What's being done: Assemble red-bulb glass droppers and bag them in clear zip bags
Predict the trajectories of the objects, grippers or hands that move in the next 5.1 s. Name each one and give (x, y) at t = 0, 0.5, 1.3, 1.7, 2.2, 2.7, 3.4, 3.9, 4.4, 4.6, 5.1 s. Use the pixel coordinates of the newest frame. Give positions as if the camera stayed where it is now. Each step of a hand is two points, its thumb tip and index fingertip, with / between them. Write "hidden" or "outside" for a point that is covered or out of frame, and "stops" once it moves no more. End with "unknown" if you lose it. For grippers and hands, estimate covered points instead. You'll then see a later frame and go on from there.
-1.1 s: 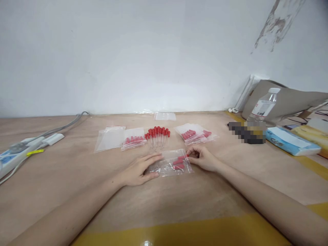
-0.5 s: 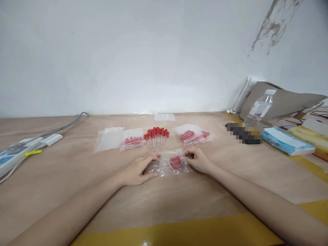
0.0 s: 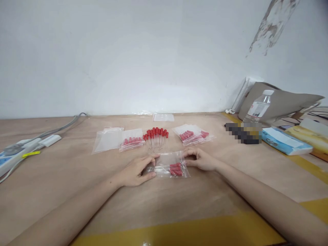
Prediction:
red-bulb glass dropper: (165, 140) (166, 140) (195, 142) (195, 147) (178, 154) (168, 161) (167, 161) (167, 161) (167, 161) hidden hidden
red-bulb glass dropper: (163, 138) (163, 138) (163, 138) (163, 138) (163, 138) (163, 138) (163, 139) (192, 134) (182, 150) (176, 156) (166, 158)
left hand: (155, 174)/(155, 168) (155, 172)/(162, 163) (155, 174)/(163, 162) (156, 173)/(163, 161) (156, 173)/(162, 156) (156, 172)/(162, 156) (156, 173)/(163, 161) (155, 172)/(163, 160) (156, 173)/(162, 154) stops
right hand: (183, 162)/(181, 160) (168, 141)/(170, 138) (193, 138)/(199, 131) (195, 142)/(202, 134) (186, 152)/(188, 150) (178, 157)/(181, 159) (165, 132)/(165, 133) (194, 125)/(198, 124) (190, 144)/(194, 144) (183, 155)/(187, 152) (178, 153)/(179, 154)

